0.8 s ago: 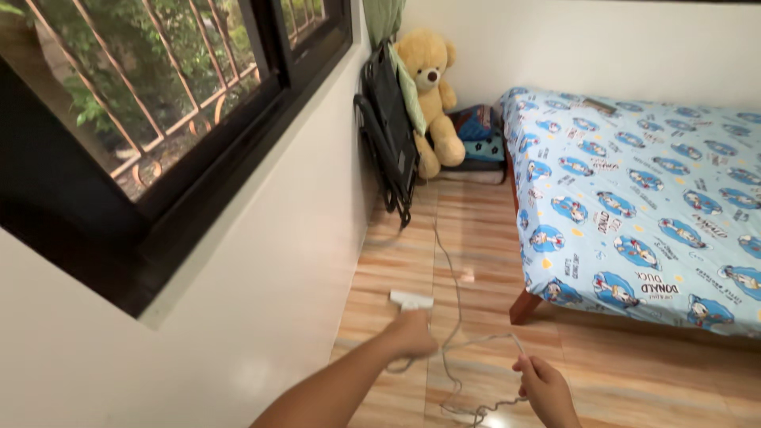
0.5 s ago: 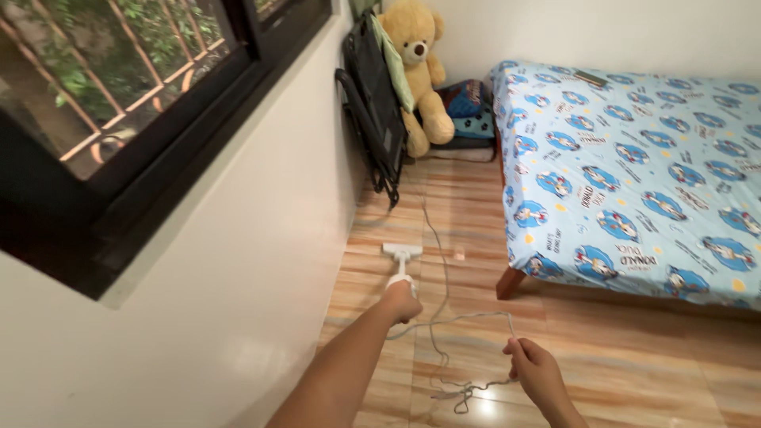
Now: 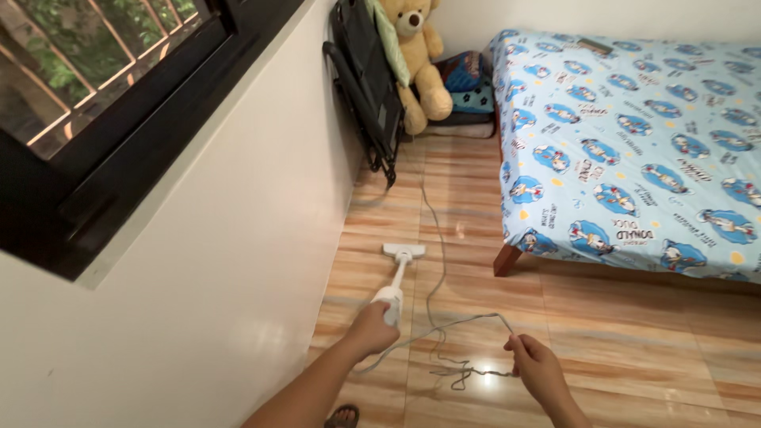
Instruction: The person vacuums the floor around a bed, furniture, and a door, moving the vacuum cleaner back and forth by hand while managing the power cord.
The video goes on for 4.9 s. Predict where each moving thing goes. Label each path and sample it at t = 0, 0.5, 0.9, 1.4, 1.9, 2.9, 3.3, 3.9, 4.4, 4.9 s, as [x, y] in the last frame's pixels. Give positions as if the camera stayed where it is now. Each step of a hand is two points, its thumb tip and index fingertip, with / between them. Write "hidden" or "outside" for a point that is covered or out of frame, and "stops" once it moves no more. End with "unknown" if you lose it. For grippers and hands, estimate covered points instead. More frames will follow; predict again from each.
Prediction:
white stick vacuum cleaner: [390, 295] [376, 334] [400, 296] [394, 289] [366, 382] [414, 298] [393, 321] [348, 390] [390, 400] [459, 354]
gray power cord: [470, 319] [472, 337] [473, 334] [476, 335] [469, 366] [488, 367] [483, 380] [459, 399] [452, 408] [476, 414]
left hand: [392, 329]/[390, 304] [364, 392]/[368, 353] [406, 336]/[402, 309] [397, 326]/[388, 301] outside/[339, 424] [422, 337]/[413, 312] [389, 376]/[382, 342] outside outside [417, 393]/[405, 377]
right hand: [512, 338]/[506, 351] [502, 350]/[506, 352] [510, 358]/[513, 362] [511, 361]/[514, 364] [492, 377]/[495, 379] [530, 405]/[532, 409] [529, 409]/[531, 414] [476, 417]/[478, 417] [464, 426]/[467, 425] outside

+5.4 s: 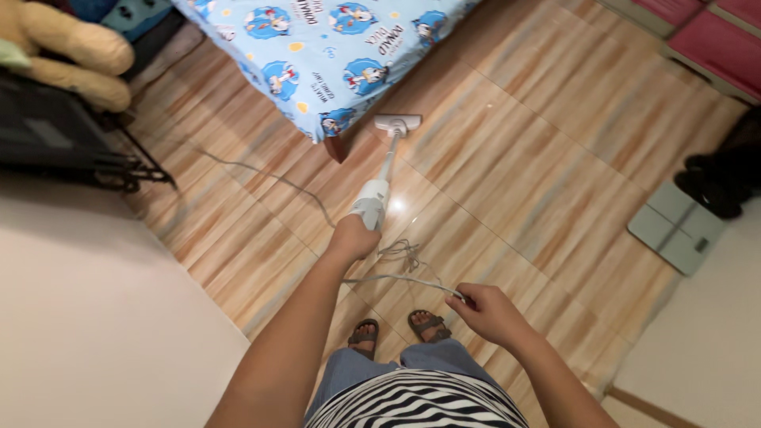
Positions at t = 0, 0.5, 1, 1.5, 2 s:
white stick vacuum cleaner: [376, 191] [368, 262] [407, 251] [457, 159] [496, 91]
gray power cord: [407, 276] [424, 276] [430, 315] [458, 242] [506, 191]
left hand: [375, 235]/[365, 233] [342, 335]/[328, 320] [372, 317]/[360, 302] [425, 199]/[421, 191] [469, 122]/[458, 121]
right hand: [448, 299]/[460, 308] [462, 327]/[457, 321] [480, 323]/[480, 320] [518, 274]/[528, 281] [615, 219]/[615, 214]

